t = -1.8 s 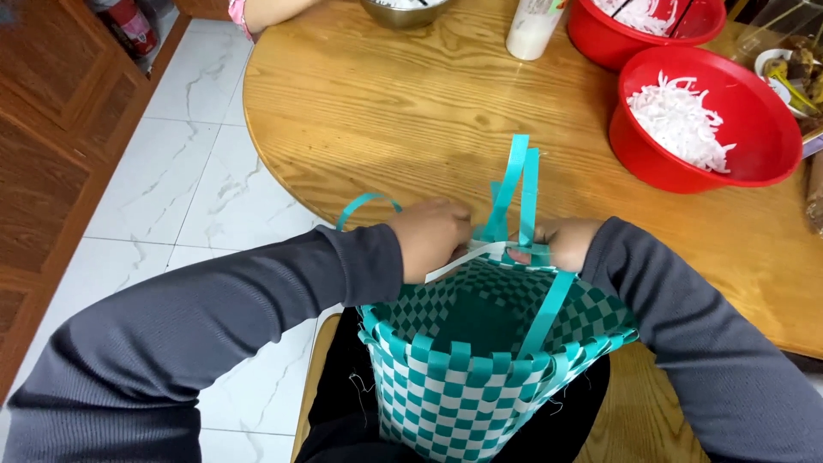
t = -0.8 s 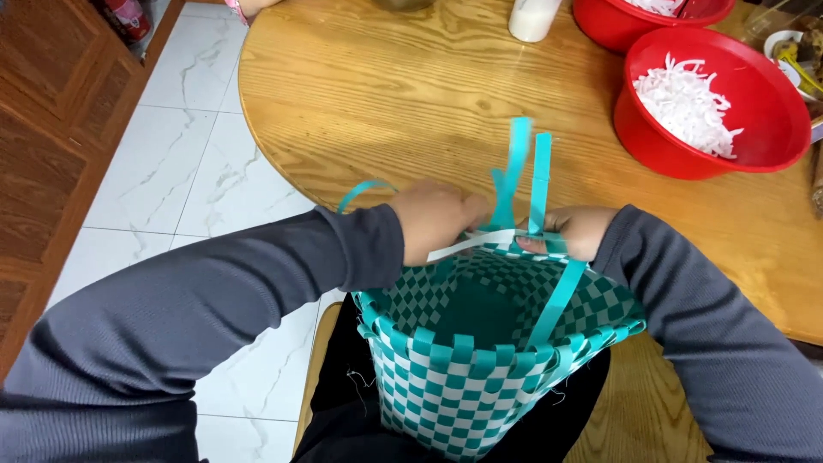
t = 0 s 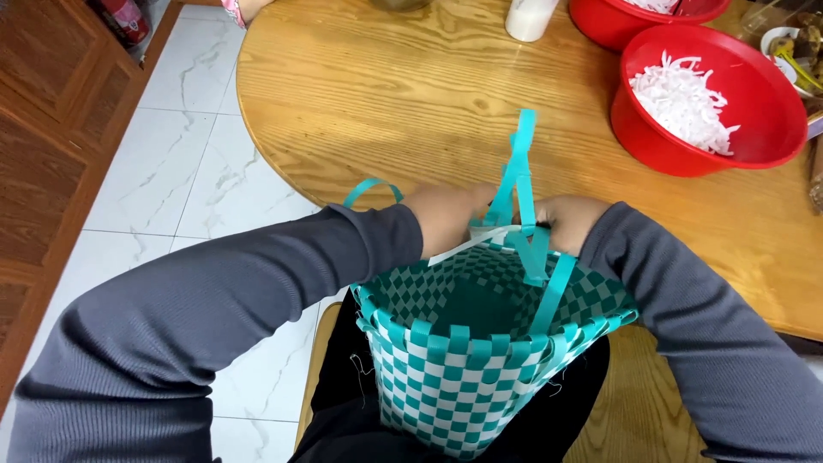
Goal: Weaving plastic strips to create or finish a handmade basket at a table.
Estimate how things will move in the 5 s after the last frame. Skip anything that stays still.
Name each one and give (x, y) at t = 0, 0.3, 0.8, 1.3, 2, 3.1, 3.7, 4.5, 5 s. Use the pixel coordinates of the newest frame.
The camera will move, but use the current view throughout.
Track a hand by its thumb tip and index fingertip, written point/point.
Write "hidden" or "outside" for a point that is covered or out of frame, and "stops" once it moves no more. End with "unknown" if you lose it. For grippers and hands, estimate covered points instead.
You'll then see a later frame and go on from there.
left hand: (474, 234)/(493, 198) (476, 226)/(488, 203) (478, 248)/(485, 217) (430, 191)/(441, 154) (439, 344)/(416, 238) (524, 371)/(509, 321) (530, 388)/(512, 284) (462, 273)/(445, 257) (413, 322)/(422, 257)
right hand: (509, 252)/(498, 246) (511, 258)/(501, 245) (505, 244)/(513, 238) (544, 259)/(543, 253) (563, 252)/(545, 238) (781, 408)/(749, 379) (800, 277)/(761, 286) (686, 259)/(687, 229) (514, 269)/(502, 255)

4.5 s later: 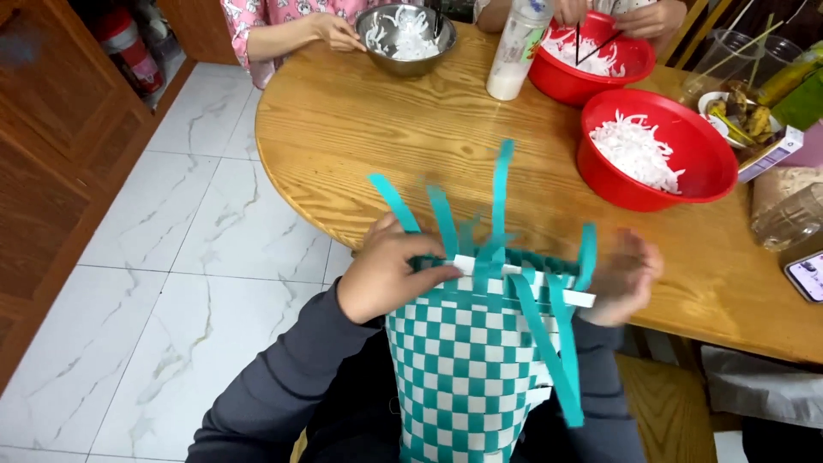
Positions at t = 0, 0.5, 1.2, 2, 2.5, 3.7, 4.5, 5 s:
left hand: (457, 277)/(443, 266) (418, 314)/(427, 258) (457, 295)/(477, 257) (453, 282)/(451, 272) (445, 277)/(436, 278) (466, 294)/(464, 279) (456, 277)/(461, 278) (473, 289)/(470, 280)
right hand: (639, 270)/(638, 246) (500, 274)/(489, 264) (506, 285)/(505, 284) (474, 306)/(487, 270) (490, 309)/(498, 291) (510, 295)/(499, 290) (507, 281)/(480, 258) (488, 291)/(482, 294)

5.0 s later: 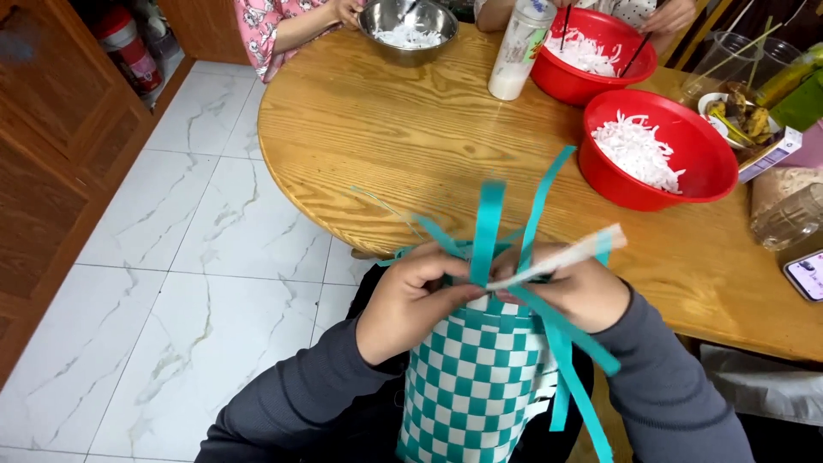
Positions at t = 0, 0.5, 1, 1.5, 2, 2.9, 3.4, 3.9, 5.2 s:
left hand: (483, 286)/(481, 277) (487, 286)/(487, 275) (492, 278)/(478, 290) (508, 296)/(509, 278) (490, 302)/(485, 270) (423, 347)/(396, 262) (424, 299)/(428, 282) (464, 282)/(459, 281) (460, 297)/(467, 294)
right hand: (497, 289)/(491, 291) (510, 256)/(503, 276) (544, 285)/(531, 275) (565, 284)/(580, 262) (534, 271)/(536, 271) (474, 268)/(487, 272) (451, 295)/(455, 296) (474, 298)/(475, 300) (482, 296)/(493, 299)

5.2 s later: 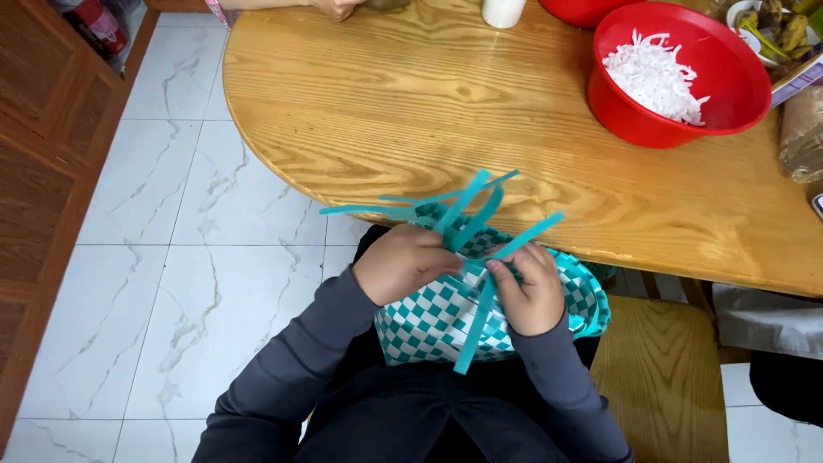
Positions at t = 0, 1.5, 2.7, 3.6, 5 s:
left hand: (458, 266)/(466, 262) (456, 261)/(455, 262) (474, 278)/(471, 276) (469, 286)/(472, 283) (449, 272)/(459, 249)
right hand: (483, 263)/(495, 265) (508, 287)/(509, 271) (491, 291)/(494, 293) (484, 288)/(492, 292) (497, 292)/(494, 278)

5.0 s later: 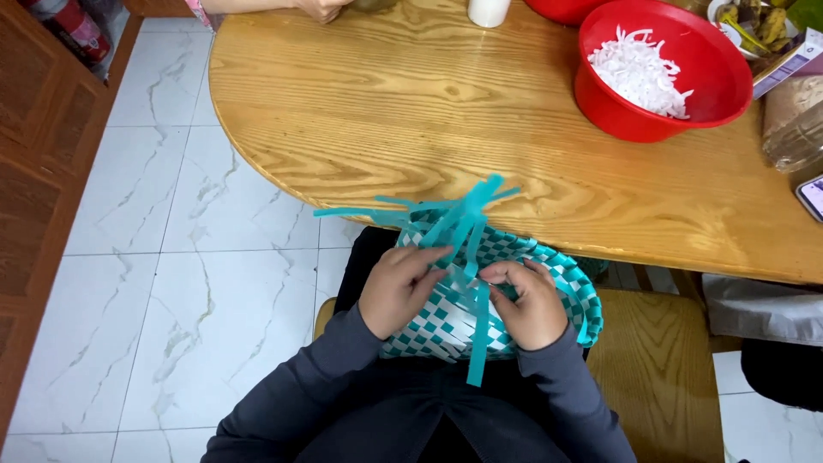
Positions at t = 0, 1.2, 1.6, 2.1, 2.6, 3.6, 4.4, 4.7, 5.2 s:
left hand: (441, 271)/(450, 247) (477, 317)/(459, 326) (477, 282)/(460, 305) (470, 293)/(465, 271) (463, 288)/(457, 293) (462, 278)/(470, 275) (461, 277)/(469, 269) (464, 281)/(468, 269) (471, 281)/(473, 264)
right hand: (490, 289)/(486, 275) (494, 289)/(492, 260) (495, 309)/(502, 258) (516, 310)/(538, 295) (489, 301)/(486, 281) (491, 301)/(488, 285) (506, 299)/(495, 283) (500, 307)/(497, 286) (497, 287)/(507, 286)

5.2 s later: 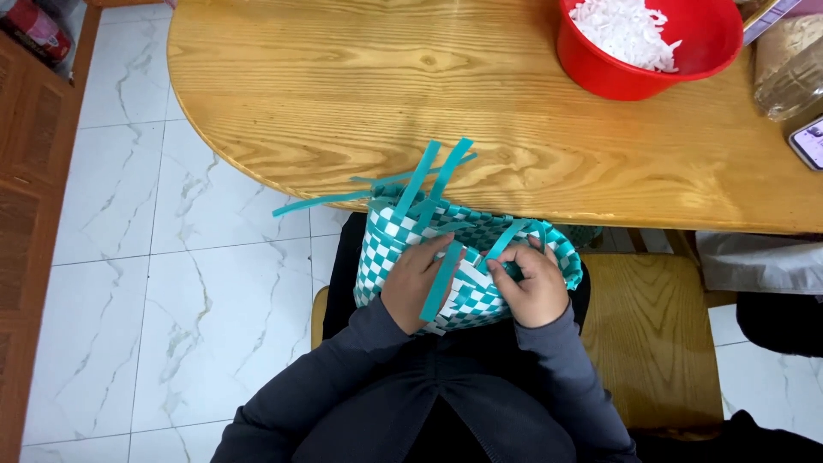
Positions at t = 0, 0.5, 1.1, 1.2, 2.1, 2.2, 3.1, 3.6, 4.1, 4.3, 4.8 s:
left hand: (458, 261)/(458, 243) (464, 276)/(469, 249) (459, 277)/(457, 265) (462, 277)/(459, 266) (462, 289)/(454, 257) (464, 289)/(457, 261) (479, 304)/(472, 276) (476, 295)/(472, 300) (484, 309)/(477, 322) (444, 326)/(440, 314) (391, 309)/(370, 270)
right hand: (487, 264)/(497, 262) (490, 265)/(501, 263) (479, 271)/(482, 262) (480, 272)/(482, 261) (471, 263)/(480, 255) (472, 262)/(481, 254) (483, 261)/(477, 250) (472, 276)/(472, 270) (476, 277)/(483, 285) (491, 289)/(505, 292) (511, 296)/(520, 305)

